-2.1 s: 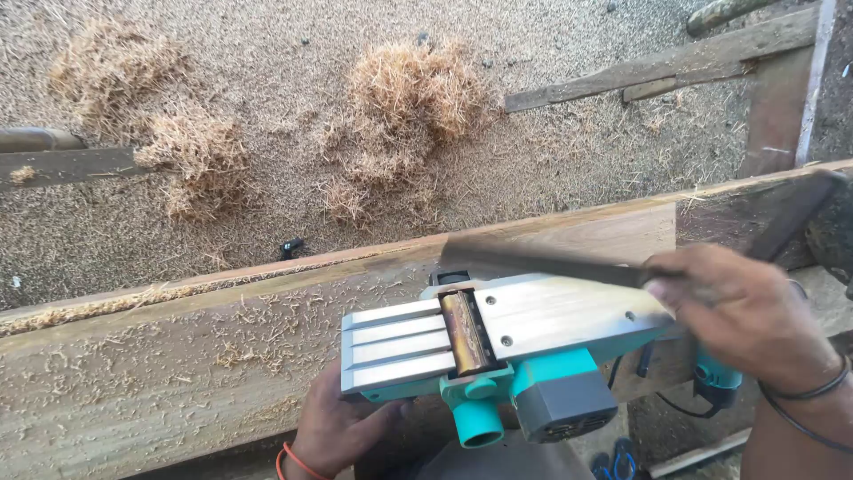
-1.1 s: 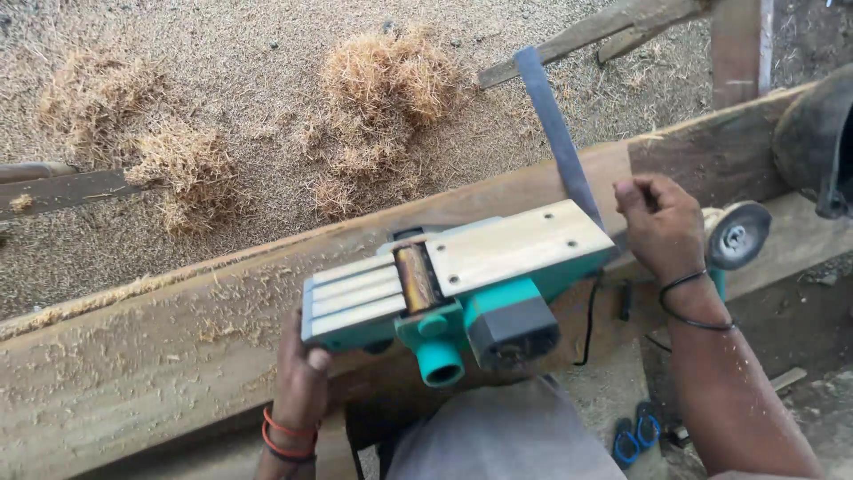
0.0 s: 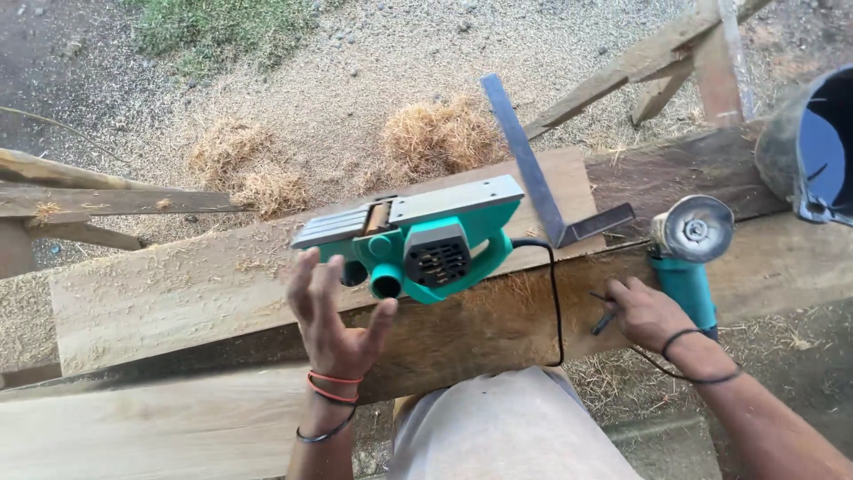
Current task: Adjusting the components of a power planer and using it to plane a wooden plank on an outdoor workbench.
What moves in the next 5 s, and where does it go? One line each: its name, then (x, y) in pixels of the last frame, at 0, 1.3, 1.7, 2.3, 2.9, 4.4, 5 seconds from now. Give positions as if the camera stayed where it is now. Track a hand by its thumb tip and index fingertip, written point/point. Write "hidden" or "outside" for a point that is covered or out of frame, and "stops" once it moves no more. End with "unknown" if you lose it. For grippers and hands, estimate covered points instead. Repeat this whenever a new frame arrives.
teal power planer: (413, 240) (410, 222) (402, 219) (404, 220) (404, 220) (418, 222) (433, 236)
T-handle socket wrench: (605, 315) (397, 188) (414, 197) (406, 187) (415, 192) (402, 183) (401, 197)
left hand: (395, 302)/(335, 259) (377, 260)/(386, 221) (368, 251)/(382, 218) (366, 251)/(381, 224) (367, 252)/(382, 223) (382, 256)/(391, 229) (391, 271)/(395, 245)
right hand: (609, 304)/(615, 298) (389, 175)/(408, 180) (417, 182)/(429, 188) (410, 184)/(421, 186) (412, 184)/(434, 190) (391, 191)/(406, 179) (417, 195)/(405, 185)

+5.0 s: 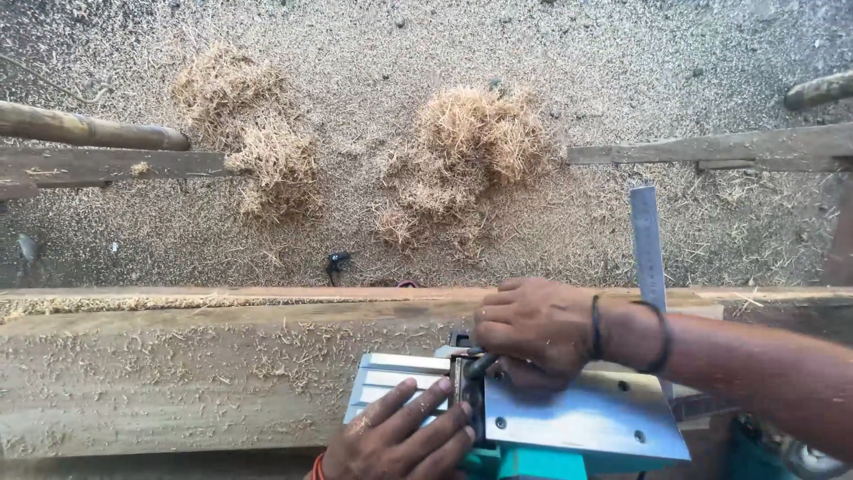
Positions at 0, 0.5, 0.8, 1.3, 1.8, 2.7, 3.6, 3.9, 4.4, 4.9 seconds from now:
teal power planer: (520, 424) (508, 420) (505, 418) (489, 429) (483, 438) (496, 431) (499, 437) (494, 427) (487, 437) (480, 445)
T-handle socket wrench: (485, 357) (476, 345) (504, 333) (487, 354) (480, 343) (488, 344) (462, 366) (502, 344) (484, 374) (468, 368)
left hand: (458, 463)/(468, 427) (456, 468)/(460, 425) (451, 465)/(465, 423) (450, 473)/(460, 429) (433, 472)/(460, 431) (450, 467)/(470, 427) (446, 476)/(456, 432) (446, 476)/(442, 434) stops
right hand: (510, 364)/(497, 347) (515, 365)/(480, 358) (512, 331)/(512, 323) (484, 334)/(501, 341) (470, 357)/(493, 336) (476, 354)/(500, 345) (492, 405)/(460, 384) (517, 365)/(504, 348) (482, 367)/(504, 371) (457, 377)/(478, 365)

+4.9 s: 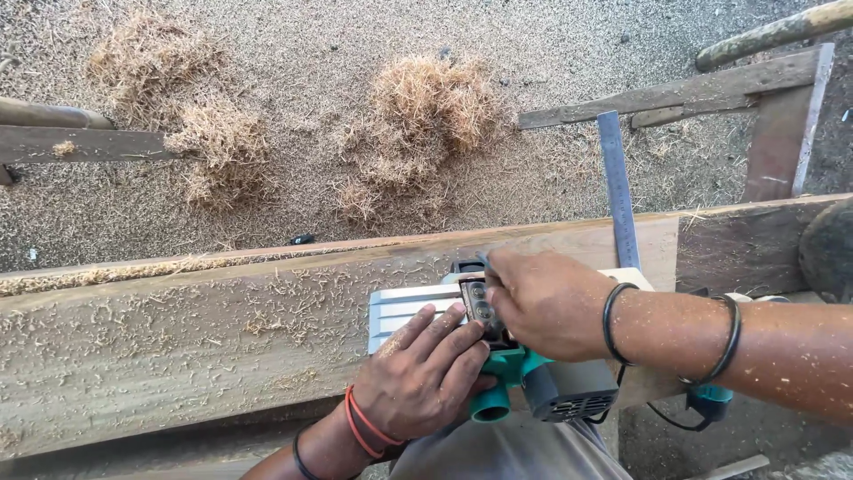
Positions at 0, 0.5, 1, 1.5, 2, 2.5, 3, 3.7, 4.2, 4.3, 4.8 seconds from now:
teal power planer: (517, 347) (517, 344) (516, 344) (516, 345) (518, 341) (518, 343) (515, 341) (514, 340) (514, 325) (511, 319) (528, 324)
T-handle socket wrench: (493, 287) (512, 281) (474, 290) (490, 299) (549, 277) (496, 279) (489, 261) (521, 233) (630, 271) (624, 271) (641, 261)
left hand: (488, 381)/(480, 344) (487, 377)/(481, 340) (473, 377)/(463, 344) (478, 380)/(468, 344) (478, 386)/(469, 346) (481, 386)/(470, 347) (479, 385)/(468, 346) (481, 389)/(469, 344) (469, 291)/(472, 282) (468, 296)/(472, 290) (482, 328)/(485, 312)
right hand: (486, 293)/(500, 285) (495, 301)/(521, 282) (469, 311)/(487, 294) (528, 331)/(498, 330) (570, 280)/(552, 252) (503, 276)/(497, 264) (503, 263)/(490, 257) (538, 225)/(531, 210) (640, 274)/(637, 268) (630, 276)/(629, 269) (647, 356)/(683, 325)

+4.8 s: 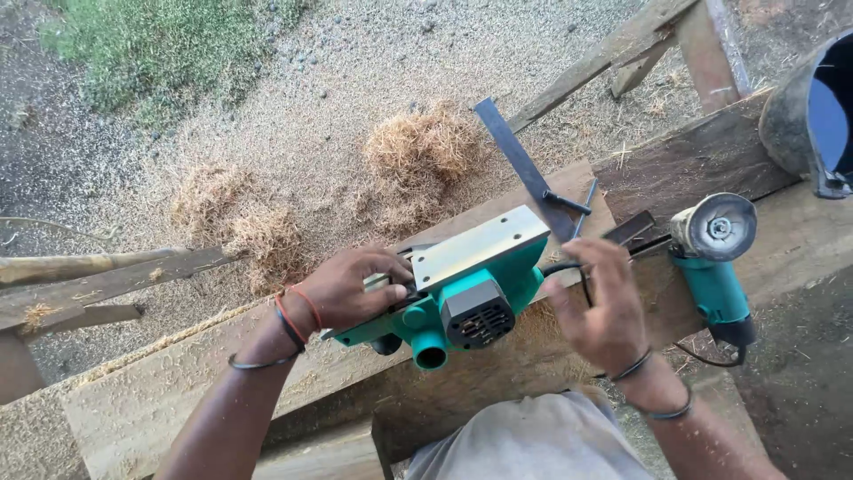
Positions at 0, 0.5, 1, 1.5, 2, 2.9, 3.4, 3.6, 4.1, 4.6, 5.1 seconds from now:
left hand: (400, 298)/(407, 286) (409, 336)/(400, 282) (392, 296)/(401, 279) (395, 281)/(406, 272) (408, 273)/(396, 270) (403, 273)/(399, 264) (401, 271)/(398, 264) (396, 269)/(391, 267) (413, 275)/(404, 276) stops
right hand: (549, 283)/(574, 245) (471, 348)/(499, 279) (471, 345)/(504, 276) (468, 344)/(501, 275) (469, 339)/(500, 271) (471, 337)/(504, 272) (469, 338)/(505, 273) (472, 340)/(504, 271) (473, 340)/(504, 278) (477, 340)/(507, 279) (477, 334)/(501, 278)

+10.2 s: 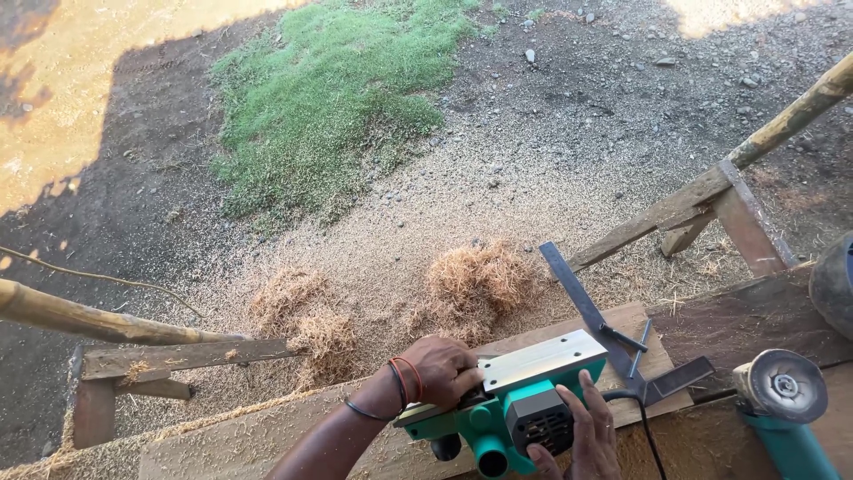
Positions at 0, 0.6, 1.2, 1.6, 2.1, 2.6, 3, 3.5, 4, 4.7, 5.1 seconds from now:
teal power planer: (503, 396) (499, 389) (509, 386) (510, 380) (510, 376) (501, 381) (499, 382) (500, 381) (500, 381) (500, 383) (492, 389)
left hand: (477, 375)/(465, 377) (468, 373)/(465, 366) (464, 370)/(463, 365) (466, 370)/(466, 363) (472, 357)/(455, 362) (471, 363)/(456, 367) (471, 367)/(461, 362) (472, 367)/(463, 364) (462, 366)/(460, 359) outside outside
right hand: (533, 439)/(563, 387) (532, 437)/(570, 381) (530, 441)/(571, 380) (530, 439)/(570, 379) (528, 436)/(570, 375) (525, 438)/(563, 377) (524, 440)/(565, 379) (523, 440)/(563, 378) (523, 441)/(563, 378) (521, 443)/(562, 379) (524, 454)/(560, 383)

